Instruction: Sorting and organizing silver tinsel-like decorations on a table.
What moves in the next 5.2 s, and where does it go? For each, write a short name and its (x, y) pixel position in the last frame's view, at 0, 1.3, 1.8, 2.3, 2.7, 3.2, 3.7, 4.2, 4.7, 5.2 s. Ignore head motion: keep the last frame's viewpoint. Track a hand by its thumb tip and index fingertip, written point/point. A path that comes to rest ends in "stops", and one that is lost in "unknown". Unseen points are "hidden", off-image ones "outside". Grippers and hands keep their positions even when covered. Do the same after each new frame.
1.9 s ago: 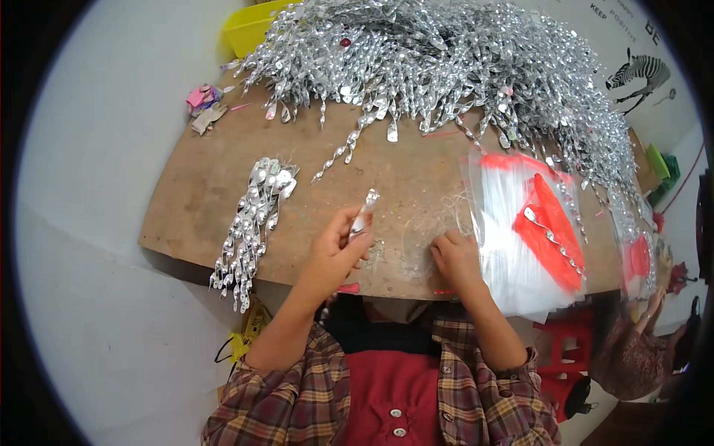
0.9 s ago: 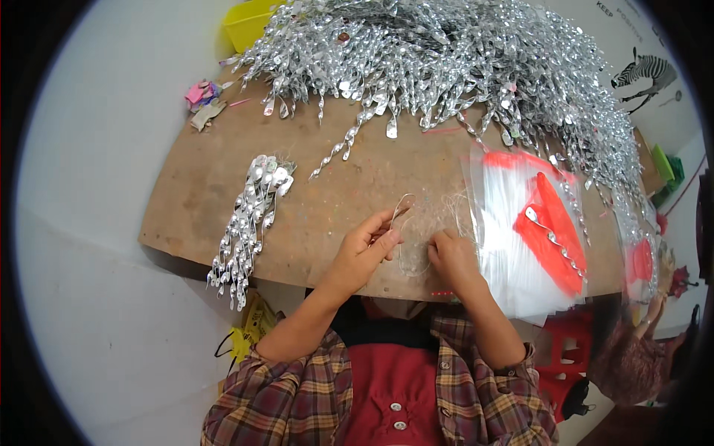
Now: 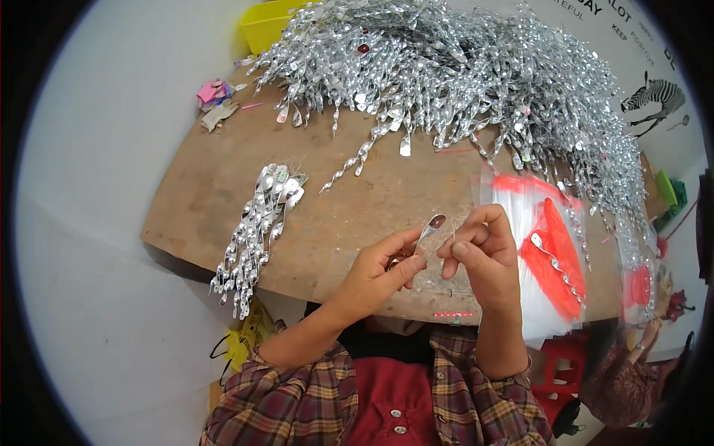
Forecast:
silver twisted spiral rod: (426, 232) (412, 282) (415, 294) hidden hidden hidden hidden hidden hidden hidden
silver twisted spiral rod: (353, 161) (353, 161) (353, 161) (353, 161) (353, 161) (353, 161) (367, 137) (462, 240) (469, 235) (472, 231)
thin clear string: (452, 232) (447, 253) (451, 246) (466, 245) (476, 246) (471, 288) (493, 241) (496, 242) (505, 252) (503, 250)
left hand: (421, 261)/(426, 231) (440, 251)/(440, 253) (437, 250)/(443, 248) (440, 310)/(449, 297) (432, 359)/(442, 351) (365, 236)/(364, 221) (354, 168)/(354, 161) (467, 262)/(474, 228) (504, 262)/(504, 237) (500, 263)/(496, 261)
right hand: (461, 245)/(470, 222) (447, 266)/(451, 249) (445, 259)/(440, 254) (469, 248)/(468, 245) (488, 250)/(487, 244) (478, 305)/(477, 296) (507, 248)/(503, 238) (506, 231)/(500, 224) (524, 253)/(521, 225) (509, 266)/(508, 261)

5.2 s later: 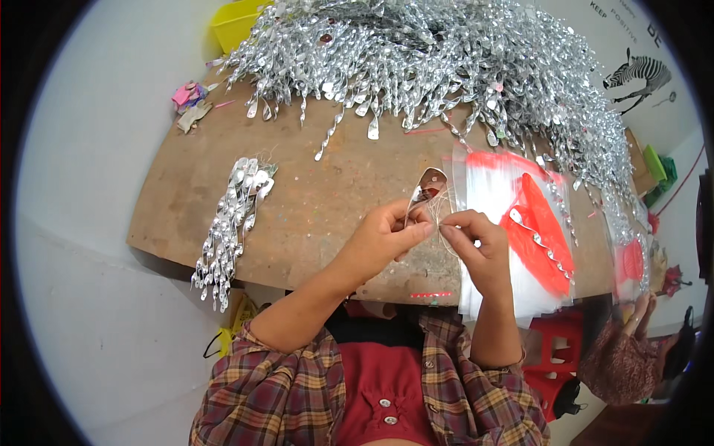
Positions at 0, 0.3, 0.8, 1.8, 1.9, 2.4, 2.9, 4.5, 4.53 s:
silver twisted spiral rod: (417, 201) (433, 212) (431, 215) (429, 216) (430, 216) (429, 250) (445, 320) (389, 262) (386, 262)
thin clear string: (441, 215) (458, 219) (452, 212) (444, 220) (443, 221) (442, 238) (465, 347) (429, 240) (427, 235)
left hand: (431, 228)/(430, 227) (432, 227)/(442, 210) (429, 233)/(436, 211) (427, 237)/(431, 209) (427, 239)/(431, 210) (428, 272)/(436, 243) (447, 355)/(453, 353) (386, 272)/(396, 254) (382, 271)/(392, 253)
right hand: (448, 232)/(448, 227) (477, 216)/(479, 213) (467, 212)/(470, 207) (459, 224)/(462, 222) (458, 225)/(459, 226) (457, 245)/(456, 238) (481, 352)/(479, 341) (472, 214)/(465, 213) (467, 212)/(461, 212)

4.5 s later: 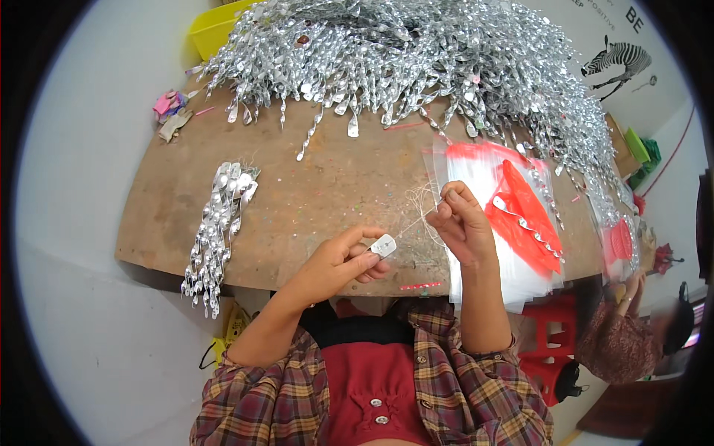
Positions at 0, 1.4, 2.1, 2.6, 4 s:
silver twisted spiral rod: (377, 250) hidden hidden hidden (326, 244)
thin clear string: (416, 217) (384, 200) (371, 207) (367, 209) (379, 217)
left hand: (374, 255)/(382, 238) (359, 199)/(360, 201) (337, 201)/(345, 198) (332, 201)/(339, 202) (346, 213)/(350, 213)
right hand: (454, 193)/(447, 193) (387, 190)/(387, 178) (354, 196)/(355, 191) (348, 203)/(349, 199) (366, 218)/(366, 210)

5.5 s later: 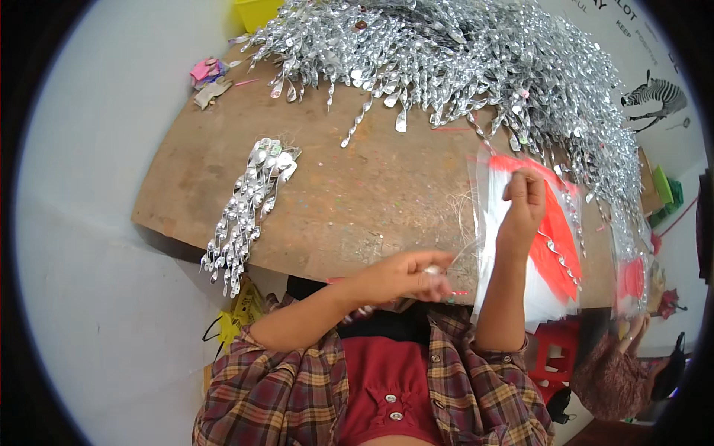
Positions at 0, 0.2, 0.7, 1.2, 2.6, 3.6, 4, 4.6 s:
silver twisted spiral rod: (418, 277) (377, 226) (248, 176) (236, 155) hidden hidden hidden hidden
silver twisted spiral rod: (403, 105) (403, 105) (403, 105) (393, 87) (479, 231) (411, 208) (413, 197) (394, 194)
thin clear string: (470, 241) (458, 195) (285, 136) (285, 136) hidden hidden hidden hidden
thin clear string: hidden hidden hidden hidden (520, 258) (442, 209) (440, 201) (427, 212)
left hand: (436, 266)/(450, 251) (371, 239)/(375, 226) (244, 176)/(240, 164) (236, 165)/(232, 149) (468, 232)/(467, 227) (438, 218)/(438, 212) (436, 209)/(434, 209) (420, 208)/(419, 207)
right hand: (513, 176)/(509, 176) (517, 184)/(513, 177) (418, 150)/(417, 141) (389, 117)/(393, 108) (529, 261)/(530, 259) (451, 205)/(449, 200) (445, 200)/(443, 196) (437, 217)/(433, 206)

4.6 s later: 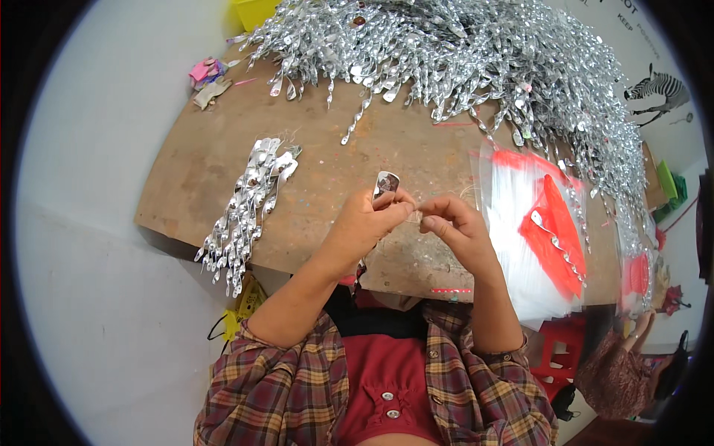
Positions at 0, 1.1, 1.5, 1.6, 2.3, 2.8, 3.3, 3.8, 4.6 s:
silver twisted spiral rod: (378, 198) (356, 213) (371, 206) (383, 204) (392, 204) (379, 208) (376, 206) (381, 212) (394, 233)
thin clear string: (418, 213) (392, 215) (426, 215) (429, 220) (429, 213) (423, 214) (419, 212) (417, 209) (424, 218)
left hand: (411, 209)/(410, 208) (384, 217)/(388, 209) (402, 210)/(404, 218) (411, 209)/(412, 218) (400, 211)/(410, 198) (388, 215)/(404, 202) (387, 216)/(400, 202) (394, 223)/(406, 205) (404, 246)/(414, 220)
right hand: (429, 219)/(426, 206) (402, 220)/(403, 219) (449, 209)/(448, 206) (443, 209)/(442, 203) (444, 210)/(443, 207) (439, 204)/(436, 199) (438, 200)/(432, 200) (429, 213)/(426, 212) (429, 220)/(428, 213)

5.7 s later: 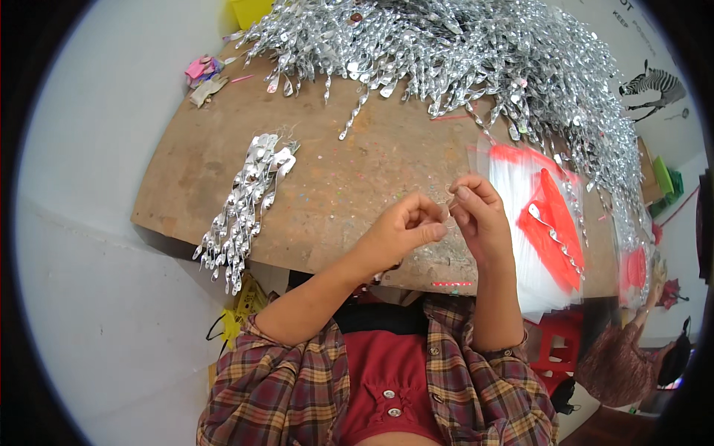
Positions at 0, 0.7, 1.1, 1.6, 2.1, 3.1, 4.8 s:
silver twisted spiral rod: (377, 278) (385, 236) (366, 273) hidden hidden hidden hidden
thin clear string: (448, 204) (443, 213) (406, 225) (413, 216) (398, 211) (393, 219) (405, 223)
left hand: (440, 224)/(438, 214) (401, 242)/(394, 234) (399, 240)/(405, 239) (395, 220)/(398, 220) (392, 215)/(391, 214) (382, 218)/(387, 218) (390, 234)/(394, 231)
right hand: (462, 189)/(458, 188) (478, 190)/(472, 191) (416, 216)/(411, 217) (428, 202)/(425, 194) (405, 216)/(404, 208) (401, 220)/(402, 213) (423, 223)/(420, 211)

